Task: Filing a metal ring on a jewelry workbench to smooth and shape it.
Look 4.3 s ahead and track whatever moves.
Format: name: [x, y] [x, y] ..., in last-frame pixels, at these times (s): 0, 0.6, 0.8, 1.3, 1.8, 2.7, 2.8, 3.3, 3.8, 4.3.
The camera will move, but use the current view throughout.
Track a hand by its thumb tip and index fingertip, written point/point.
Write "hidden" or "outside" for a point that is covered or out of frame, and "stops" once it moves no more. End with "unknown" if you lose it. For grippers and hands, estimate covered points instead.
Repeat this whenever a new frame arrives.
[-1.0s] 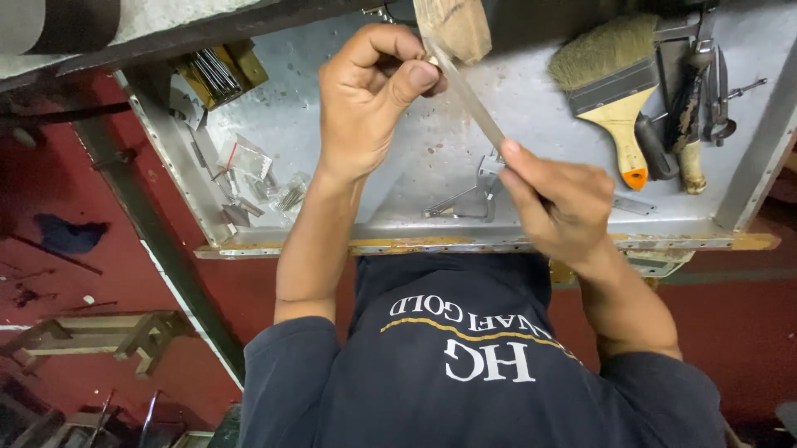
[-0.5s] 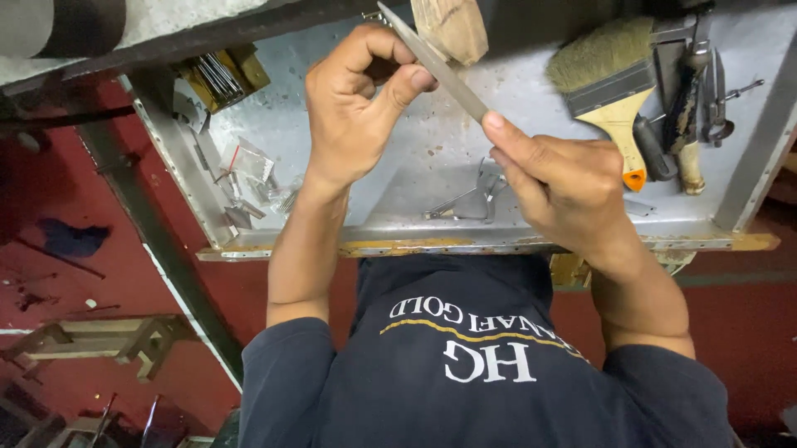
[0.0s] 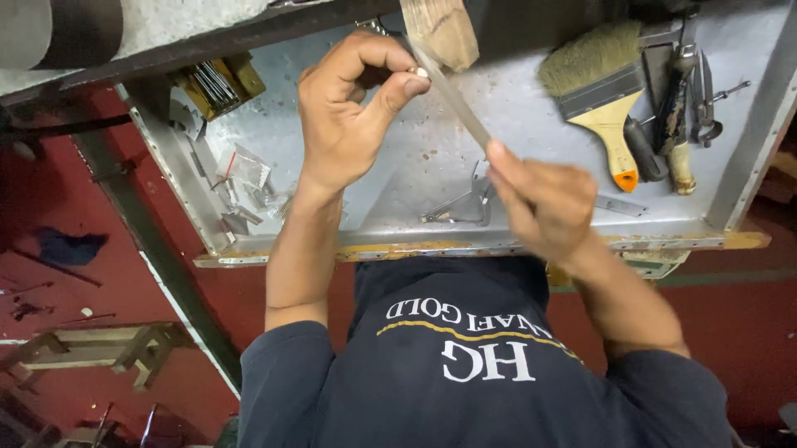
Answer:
flat tapered metal hand file: [455, 100] [439, 87] [430, 74] [449, 105] [458, 110] [427, 76] [417, 70] [447, 100] [451, 91] [462, 102]
right hand: [494, 168]/[499, 153] [495, 154]/[489, 140] [499, 147]/[490, 126] [483, 171]/[491, 154] [489, 174]/[497, 159] [500, 147]/[477, 131] [491, 142]/[474, 124] [484, 166]/[487, 148] [497, 164]/[497, 143] [502, 166]/[502, 148]

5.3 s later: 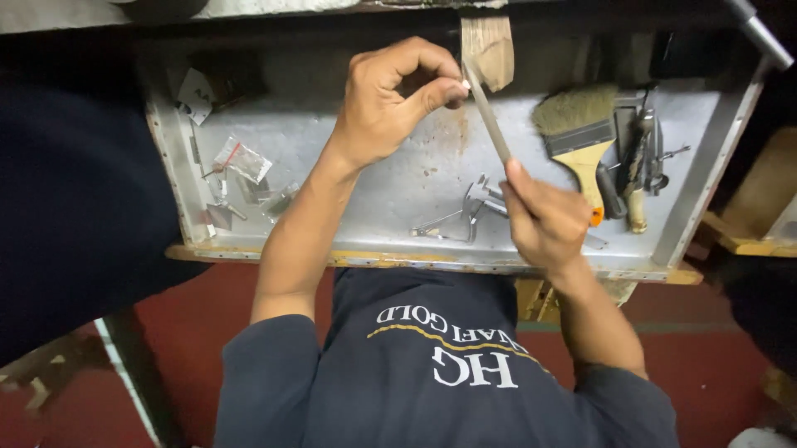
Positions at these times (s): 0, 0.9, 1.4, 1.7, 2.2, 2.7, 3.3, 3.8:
flat tapered metal hand file: [487, 115] [491, 121] [466, 86] [476, 106] [479, 121] [464, 94] [483, 129] [471, 106]
right hand: [508, 182]/[514, 165] [516, 185]/[514, 170] [508, 159]/[502, 139] [501, 177]/[503, 158] [496, 185]/[502, 168] [499, 168]/[495, 148] [495, 190]/[503, 175] [498, 176]/[496, 158]

